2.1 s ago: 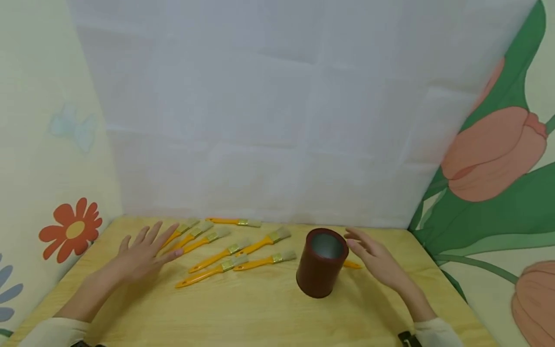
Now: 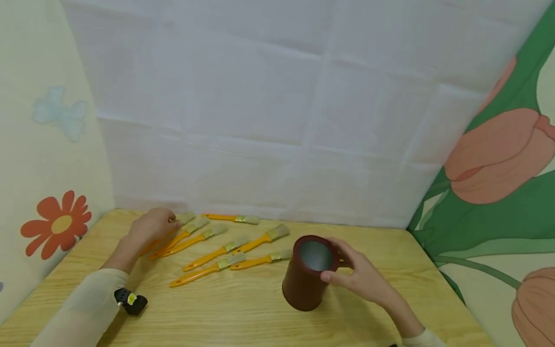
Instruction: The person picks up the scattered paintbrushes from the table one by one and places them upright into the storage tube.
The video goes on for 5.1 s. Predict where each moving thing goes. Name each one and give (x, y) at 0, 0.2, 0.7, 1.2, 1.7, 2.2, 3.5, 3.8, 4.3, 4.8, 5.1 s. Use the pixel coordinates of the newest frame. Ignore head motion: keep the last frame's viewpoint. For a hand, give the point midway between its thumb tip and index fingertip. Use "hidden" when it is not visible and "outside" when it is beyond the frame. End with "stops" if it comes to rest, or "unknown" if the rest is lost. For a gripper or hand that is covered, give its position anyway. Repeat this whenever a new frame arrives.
dark red storage tube: (309, 274) (309, 273) (308, 274) (307, 273) (302, 274) (296, 279) (286, 285) stops
orange-handled paintbrush: (174, 225) (177, 224) (174, 228) (168, 221) (186, 201) (212, 206) (276, 257) (276, 255) (282, 267) (284, 264) (297, 272)
left hand: (170, 224) (170, 224) (171, 225) (173, 211) (185, 192) (211, 199) (262, 253) (262, 250) (270, 260) (272, 256) (272, 250)
right hand: (314, 255) (313, 255) (313, 254) (312, 255) (307, 256) (301, 259) (290, 262) stops

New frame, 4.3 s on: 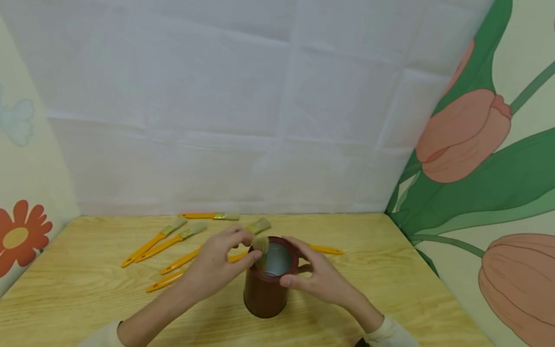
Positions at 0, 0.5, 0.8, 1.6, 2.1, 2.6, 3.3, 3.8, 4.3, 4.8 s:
orange-handled paintbrush: (261, 258) (263, 255) (277, 263) stops
left hand: (251, 254) (253, 250) (252, 244) (233, 225) (199, 206) (177, 212) (177, 233) (180, 238) stops

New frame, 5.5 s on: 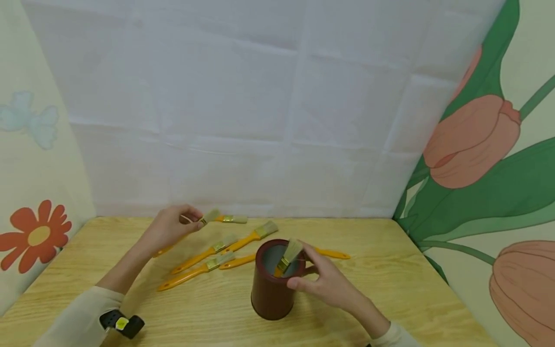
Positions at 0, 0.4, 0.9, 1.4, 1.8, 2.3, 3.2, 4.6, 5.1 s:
orange-handled paintbrush: (189, 230) (203, 235) (220, 237) (237, 228) (247, 231) (261, 248) (272, 261) (279, 273) (279, 273)
left hand: (194, 223) (205, 222) (220, 226) (226, 223) (232, 227) (246, 243) (254, 252) (211, 219) (185, 215)

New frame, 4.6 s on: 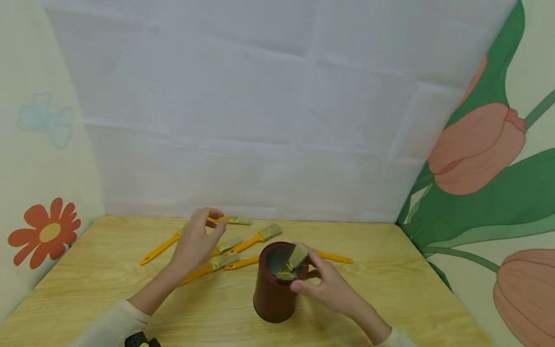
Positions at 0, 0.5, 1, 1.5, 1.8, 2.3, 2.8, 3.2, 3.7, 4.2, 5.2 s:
orange-handled paintbrush: (172, 240) (172, 240) (172, 240) (172, 240) (182, 232) (180, 234) (180, 233) (185, 226) (198, 221) (221, 227) (256, 231)
left hand: (217, 220) (192, 216) (178, 222) (174, 230) (174, 230) (175, 232) (176, 231) (181, 223) (192, 216) (215, 219) (239, 229)

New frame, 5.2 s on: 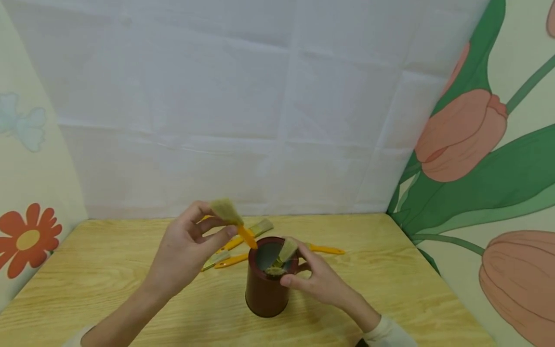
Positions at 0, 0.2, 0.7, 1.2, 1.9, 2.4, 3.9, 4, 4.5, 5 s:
orange-handled paintbrush: (240, 227) (247, 234) (259, 250) (262, 253) (269, 265) stops
orange-handled paintbrush: (197, 253) (197, 253) (197, 253) (197, 253) (197, 253) (197, 253) (197, 253) (197, 253) (207, 239) (212, 219)
left hand: (225, 226) (231, 232) (245, 247) (247, 250) (241, 239) (229, 231) (202, 243) (203, 246) (199, 246) (205, 223)

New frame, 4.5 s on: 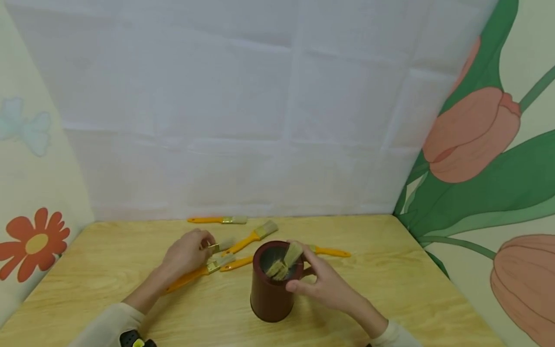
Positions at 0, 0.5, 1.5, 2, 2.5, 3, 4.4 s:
orange-handled paintbrush: (208, 250) (212, 230) (262, 251) (265, 257) (268, 257) stops
left hand: (203, 248) (209, 226) (247, 249) (252, 254) (254, 257) (256, 261) (211, 254)

